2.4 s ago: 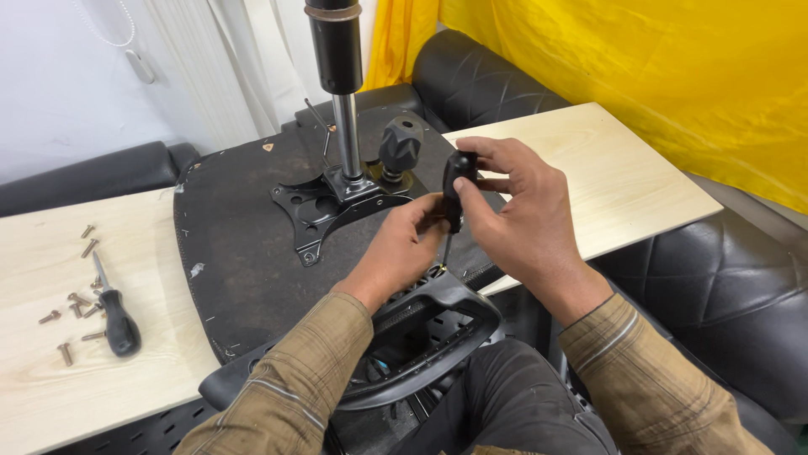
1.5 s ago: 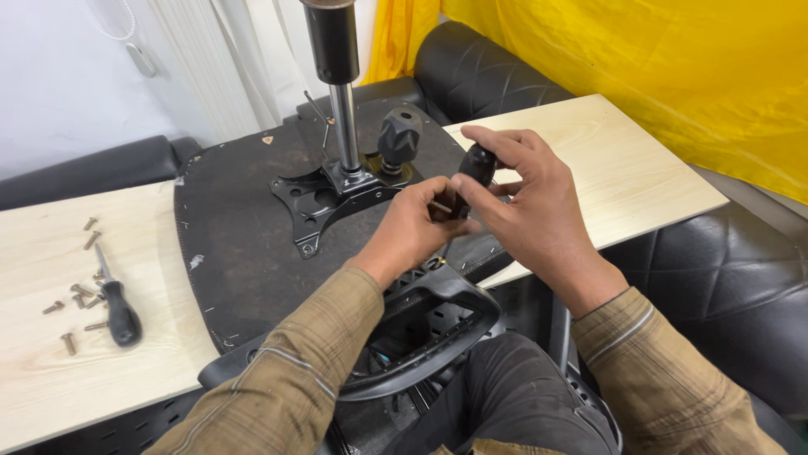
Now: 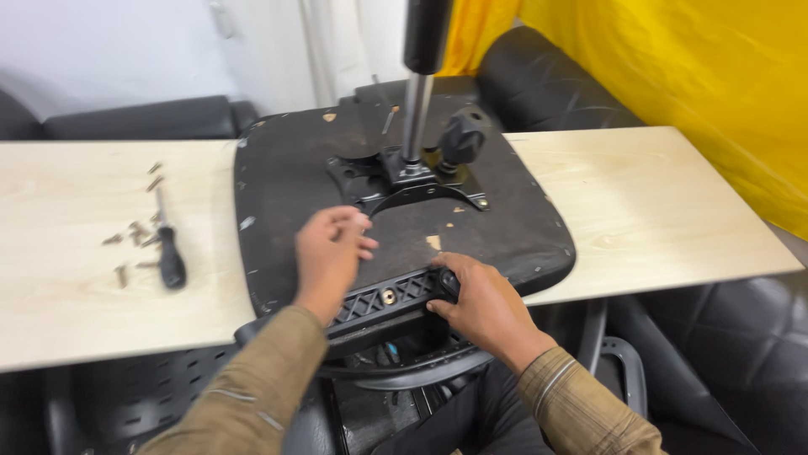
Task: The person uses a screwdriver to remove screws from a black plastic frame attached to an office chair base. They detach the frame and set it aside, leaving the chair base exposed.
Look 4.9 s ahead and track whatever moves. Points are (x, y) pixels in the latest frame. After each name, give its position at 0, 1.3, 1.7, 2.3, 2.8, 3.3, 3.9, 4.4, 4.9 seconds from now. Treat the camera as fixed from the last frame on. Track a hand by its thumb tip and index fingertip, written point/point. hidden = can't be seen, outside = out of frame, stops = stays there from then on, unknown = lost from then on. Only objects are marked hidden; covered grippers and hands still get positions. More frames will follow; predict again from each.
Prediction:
black-handled screwdriver: (447, 283) (469, 277) (507, 300) (556, 305) (732, 340) outside (702, 331) (606, 328) (589, 308)
black plastic armrest frame: (385, 316) (360, 313) (372, 313) (361, 323) (635, 311) (711, 391) (644, 376) (617, 358) (617, 358)
left hand: (359, 221)/(359, 217) (216, 267)/(197, 253) (290, 348)/(249, 326) (244, 338)/(191, 304) (463, 296)/(419, 246) (502, 352)/(484, 312) (443, 322)/(430, 296) (350, 331)/(274, 308) (331, 321)/(259, 312)
right hand: (431, 307)/(437, 262) (440, 306)/(459, 249) (477, 316)/(506, 278) (511, 321)/(545, 287) (770, 332)/(788, 319) outside (666, 337)/(688, 345) (558, 260)/(568, 270) (546, 241)/(558, 259)

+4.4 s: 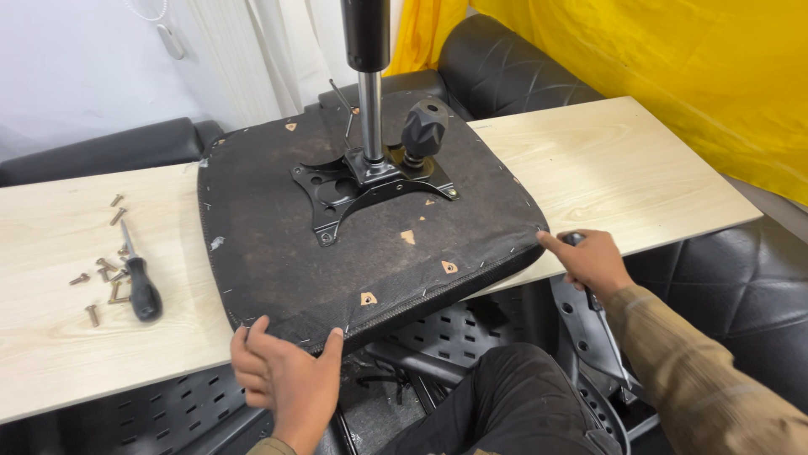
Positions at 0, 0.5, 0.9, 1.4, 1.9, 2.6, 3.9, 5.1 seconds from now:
black-handled screwdriver: (593, 298) (577, 281) (573, 357) (571, 280) (517, 335) (572, 253) (463, 189) (446, 190)
office chair seat with gas lift: (369, 212) (380, 210) (371, 209) (364, 214) (362, 216) (364, 219) (353, 227) (353, 227)
left hand: (340, 335)/(260, 324) (318, 329)/(247, 329) (234, 261)/(188, 246) (326, 292)/(251, 299) (252, 250)/(229, 221) (285, 259)/(254, 237) (354, 270)/(329, 243) (356, 271)/(329, 242)
right hand: (538, 238)/(551, 246) (526, 220)/(542, 237) (498, 316)/(519, 337) (508, 226)/(528, 246) (466, 273)/(479, 286) (509, 213)/(530, 224) (446, 145)/(467, 159) (457, 196)/(446, 181)

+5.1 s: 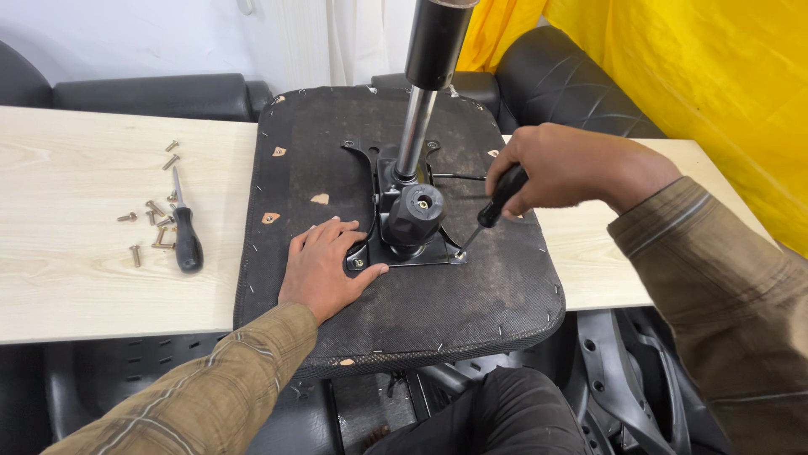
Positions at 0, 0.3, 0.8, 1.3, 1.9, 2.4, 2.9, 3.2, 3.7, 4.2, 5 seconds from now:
black-handled screwdriver: (494, 209) (487, 225) (397, 238) (373, 234) (362, 226) (352, 226) (353, 221) (353, 217) (354, 211) (356, 232) (359, 183)
left hand: (383, 271)/(360, 237) (382, 272)/(361, 237) (361, 271)/(355, 264) (362, 271)/(354, 265) (359, 269)/(355, 263) (395, 233)/(387, 208) (410, 175)/(399, 163) (400, 167)/(384, 170) (384, 205)/(362, 190) (359, 273)/(356, 263) (362, 271)/(355, 263)
right hand: (505, 217)/(495, 199) (478, 221)/(501, 216) (404, 230)/(416, 216) (379, 205)/(413, 224) (363, 202)/(390, 211) (314, 196)/(350, 198) (307, 137)/(338, 167) (303, 145)/(362, 137) (331, 174)/(378, 177) (351, 210)/(325, 179) (337, 162)/(341, 128)

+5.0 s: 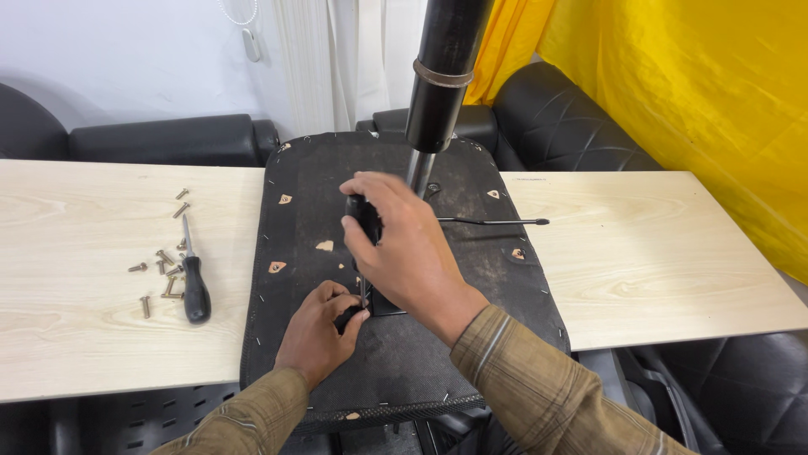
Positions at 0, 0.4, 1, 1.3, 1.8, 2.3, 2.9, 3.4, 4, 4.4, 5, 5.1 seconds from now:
black-handled screwdriver: (362, 240) (361, 246) (360, 261) (368, 256) (361, 256) (361, 259) (354, 258) (362, 258) stops
right hand: (341, 221)/(345, 189) (345, 230)/(349, 202) (331, 253)/(343, 223) (349, 245)/(355, 212) (348, 248)/(346, 207) (347, 249)/(346, 211) (341, 241)/(346, 215) (337, 247)/(346, 210) (345, 242)/(343, 207) (345, 239)/(345, 214) (347, 236)/(351, 203) (342, 238)/(354, 209)

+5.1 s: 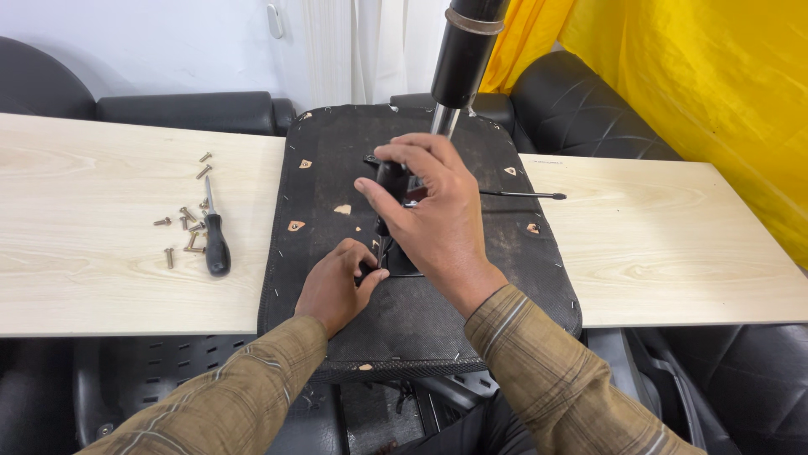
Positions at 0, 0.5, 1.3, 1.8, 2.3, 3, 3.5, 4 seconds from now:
right hand: (364, 183)/(377, 155) (364, 190)/(371, 153) (354, 188)/(362, 148) (365, 185)/(371, 154) (366, 183)/(376, 157) (366, 179)/(378, 149) (376, 174)/(377, 145) (374, 178)/(373, 142)

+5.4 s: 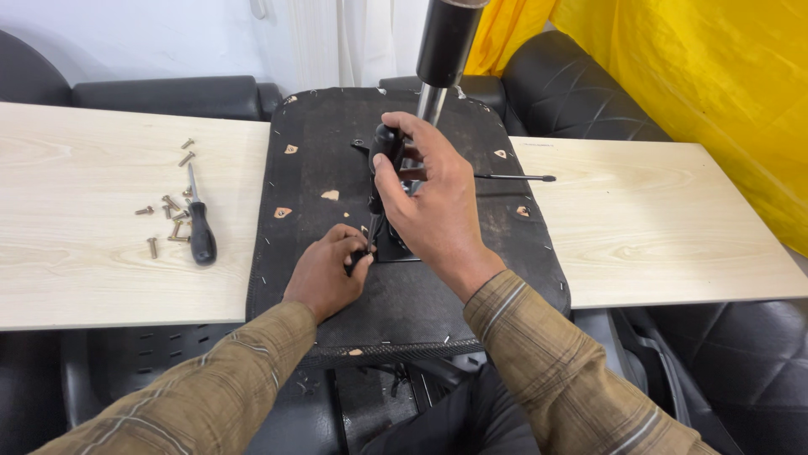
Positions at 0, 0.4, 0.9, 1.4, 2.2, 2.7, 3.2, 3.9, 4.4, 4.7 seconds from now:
left hand: (371, 259)/(367, 255) (372, 263)/(366, 255) (374, 262)/(364, 256) (376, 264)/(359, 257) (369, 230)/(379, 226) (379, 237)/(376, 228) (381, 242)/(371, 234) (377, 234)/(381, 228) stops
right hand: (373, 158)/(383, 115) (376, 163)/(379, 123) (365, 169)/(368, 130) (357, 175)/(365, 142) (363, 177)/(360, 120) (355, 183)/(353, 127) (364, 181)/(362, 131) (371, 178)/(367, 119) (362, 181)/(362, 116) (364, 183)/(364, 119)

